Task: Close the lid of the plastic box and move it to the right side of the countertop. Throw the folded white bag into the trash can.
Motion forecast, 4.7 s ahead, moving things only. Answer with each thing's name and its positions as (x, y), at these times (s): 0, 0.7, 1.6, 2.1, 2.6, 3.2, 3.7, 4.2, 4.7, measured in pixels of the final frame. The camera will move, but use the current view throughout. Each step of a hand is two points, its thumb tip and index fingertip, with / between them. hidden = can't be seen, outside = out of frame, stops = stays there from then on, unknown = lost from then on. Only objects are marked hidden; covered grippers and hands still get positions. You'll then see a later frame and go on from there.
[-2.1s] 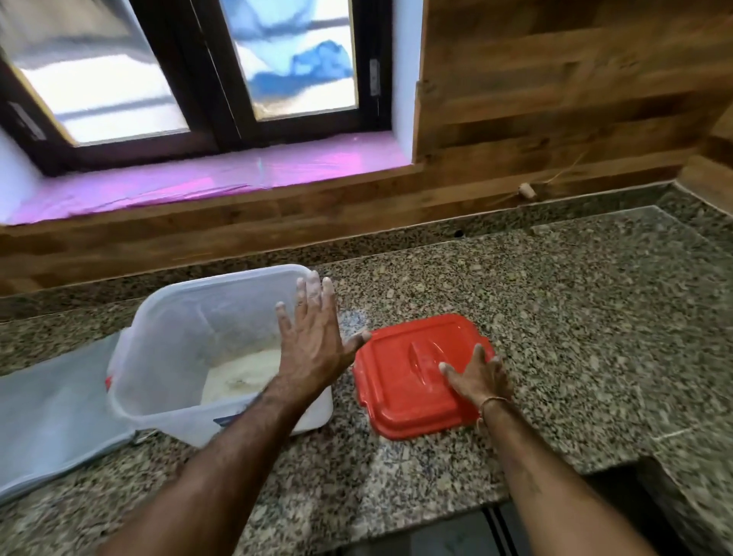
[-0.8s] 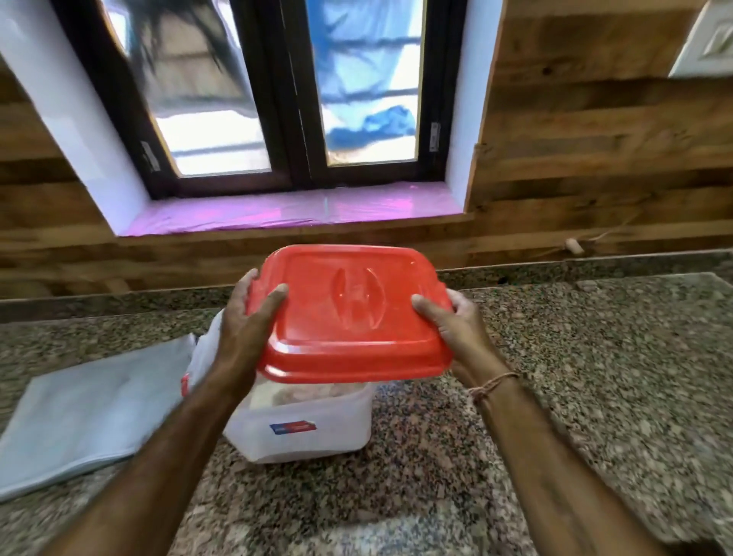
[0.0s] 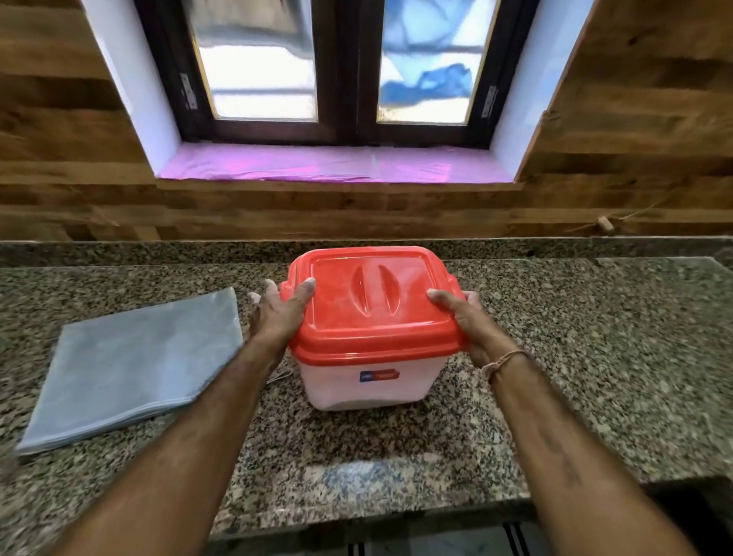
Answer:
red plastic lid: (373, 298) (371, 303) (359, 210) (353, 216) stops
translucent plastic box: (371, 369) (369, 377) (360, 264) (353, 272) (360, 268) stops
white plastic bag: (137, 365) (137, 365) (137, 365) (137, 365) (137, 365) (159, 362) (177, 408) (193, 420) (151, 356)
left hand: (312, 277)/(266, 282) (301, 290)/(271, 283) (323, 193)/(293, 193) (308, 191)/(282, 195) (127, 349)/(70, 355) (93, 419)/(82, 412) (104, 390)/(88, 380) (121, 417)/(109, 423) (47, 339)/(50, 345)
right hand: (427, 293)/(447, 293) (439, 286)/(454, 271) (403, 194)/(410, 210) (393, 193)/(411, 208) (208, 341)/(237, 322) (212, 361)/(207, 367) (220, 392)/(213, 400) (236, 383)/(231, 392) (206, 298)/(204, 317)

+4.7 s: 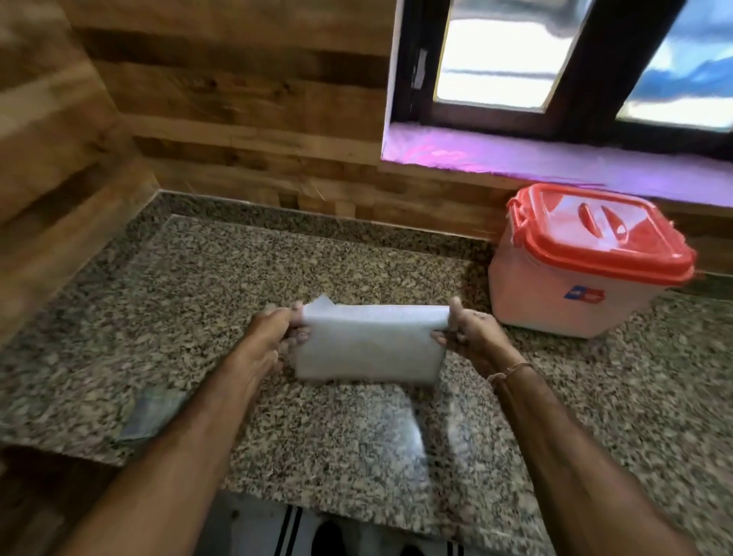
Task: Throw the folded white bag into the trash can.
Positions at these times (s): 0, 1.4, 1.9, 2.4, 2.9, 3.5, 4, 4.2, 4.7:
white plastic bag: (371, 340) (391, 414) (404, 414) (404, 398) (377, 366) (278, 389) outside outside outside
short white string: (482, 369) (482, 369) (482, 369) hidden hidden hidden outside hidden hidden
left hand: (302, 309)/(303, 315) (348, 425)/(319, 389) (374, 403)/(352, 411) (372, 392)/(361, 397) (347, 369)/(343, 382) (242, 427)/(218, 401) outside outside outside
right hand: (448, 300)/(444, 319) (460, 396)/(471, 400) (438, 416)/(435, 420) (455, 372)/(448, 383) (428, 363)/(440, 369) (319, 381)/(318, 389) outside outside outside

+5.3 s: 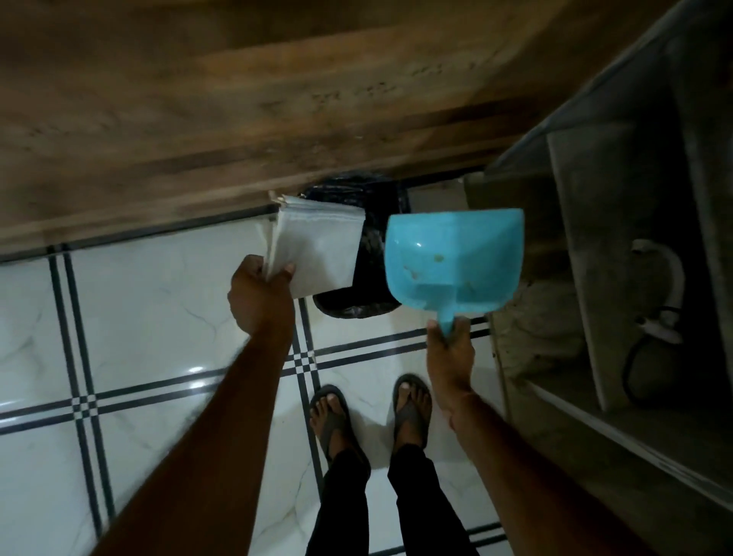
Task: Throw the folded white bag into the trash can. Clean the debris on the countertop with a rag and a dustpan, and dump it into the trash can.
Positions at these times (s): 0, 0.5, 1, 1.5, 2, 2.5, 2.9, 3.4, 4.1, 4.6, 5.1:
white plastic bag: (317, 245) (362, 251) (368, 254) (374, 258) (380, 262) (380, 262) (380, 262) (380, 262) hidden hidden hidden
blue dustpan: (454, 261) (467, 283) (719, 484) hidden hidden hidden hidden hidden hidden hidden hidden
left hand: (290, 262)/(275, 274) (348, 258)/(334, 247) (580, 359)/(508, 258) unknown
right hand: (430, 324)/(439, 327) (450, 341)/(454, 348) (645, 548)/(592, 539) outside outside outside outside outside outside outside outside

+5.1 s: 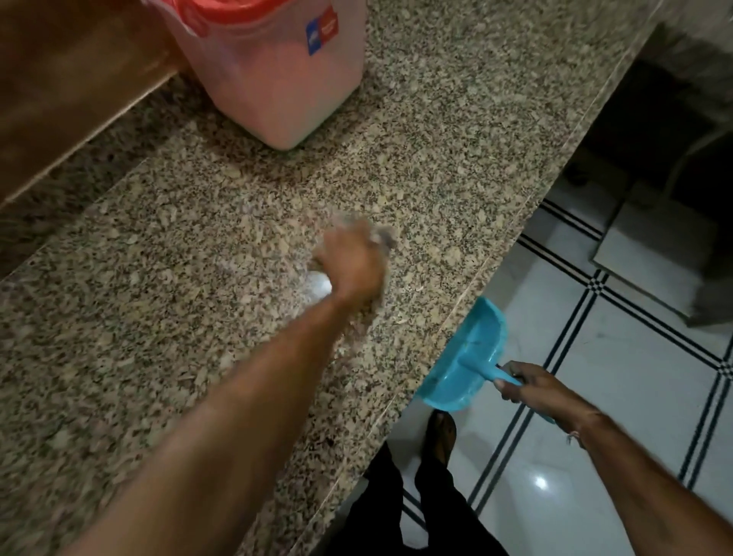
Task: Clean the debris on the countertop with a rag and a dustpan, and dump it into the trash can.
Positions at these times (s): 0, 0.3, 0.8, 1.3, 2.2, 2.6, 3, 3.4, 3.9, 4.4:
grey folded rag: (372, 238) (289, 177) (379, 160) (453, 249) (270, 328) (410, 290) (354, 347) (403, 305) (465, 276) (479, 287)
blue dustpan: (466, 358) (472, 351) (481, 341) (483, 342) (475, 354) (478, 343) (478, 343) (484, 336) (483, 340) (477, 352)
left hand: (379, 224)/(365, 241) (289, 169)/(283, 181) (383, 154)/(375, 154) (459, 244)/(452, 251) (263, 315)/(258, 320) (406, 284)/(400, 282) (349, 338)/(337, 354) (392, 303)/(382, 299) (445, 262)/(439, 263) (471, 303)/(456, 273)
right hand: (495, 383)/(501, 391) (502, 379)/(508, 385) (508, 370)/(518, 378) (514, 375)/(521, 381) (515, 393)/(522, 400) (527, 362)/(538, 369) (531, 357)/(539, 362) (537, 349)/(540, 353) (530, 357)/(529, 362) (515, 370)/(515, 374)

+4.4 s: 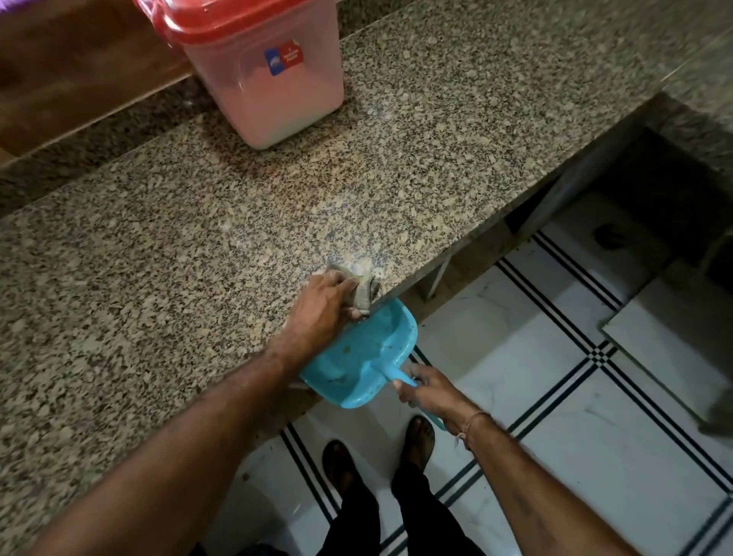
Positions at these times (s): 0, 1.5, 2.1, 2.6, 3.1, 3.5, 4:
grey folded rag: (359, 291) (353, 290) (337, 309) (344, 301) (317, 296) (353, 326) (360, 338)
blue dustpan: (364, 357) (360, 360) (361, 359) (359, 363) (358, 363) (371, 365) (365, 385)
left hand: (357, 306)/(355, 277) (352, 295)/(345, 299) (335, 310)/(330, 320) (346, 306)/(340, 309) (321, 299)/(320, 297) (347, 334)/(345, 339) (352, 336)/(349, 338)
right hand: (392, 383)/(395, 388) (389, 385)/(396, 390) (388, 386)/(393, 391) (390, 391)/(395, 396) (393, 387)/(396, 392) (389, 392)/(390, 395) (389, 406)/(396, 412)

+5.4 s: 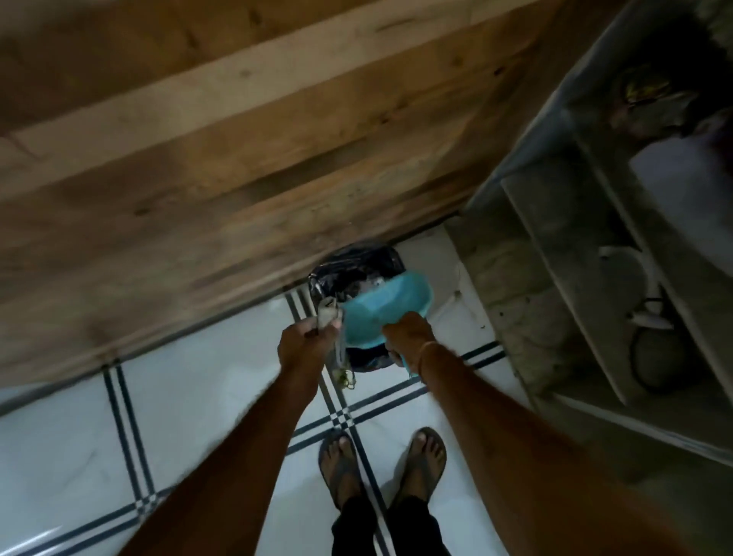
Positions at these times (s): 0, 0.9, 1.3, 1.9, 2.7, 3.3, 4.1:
grey folded rag: (333, 332) (337, 326) (340, 328) (585, 436) hidden hidden outside
blue dustpan: (386, 307) (370, 304) (370, 296) stops
left hand: (339, 320)/(334, 322) (339, 315)/(335, 314) (344, 315)/(339, 314) (586, 383)/(545, 328) unknown
right hand: (389, 330)/(394, 329) (380, 352)/(381, 353) (385, 357)/(398, 347) (693, 396)/(584, 381) unknown

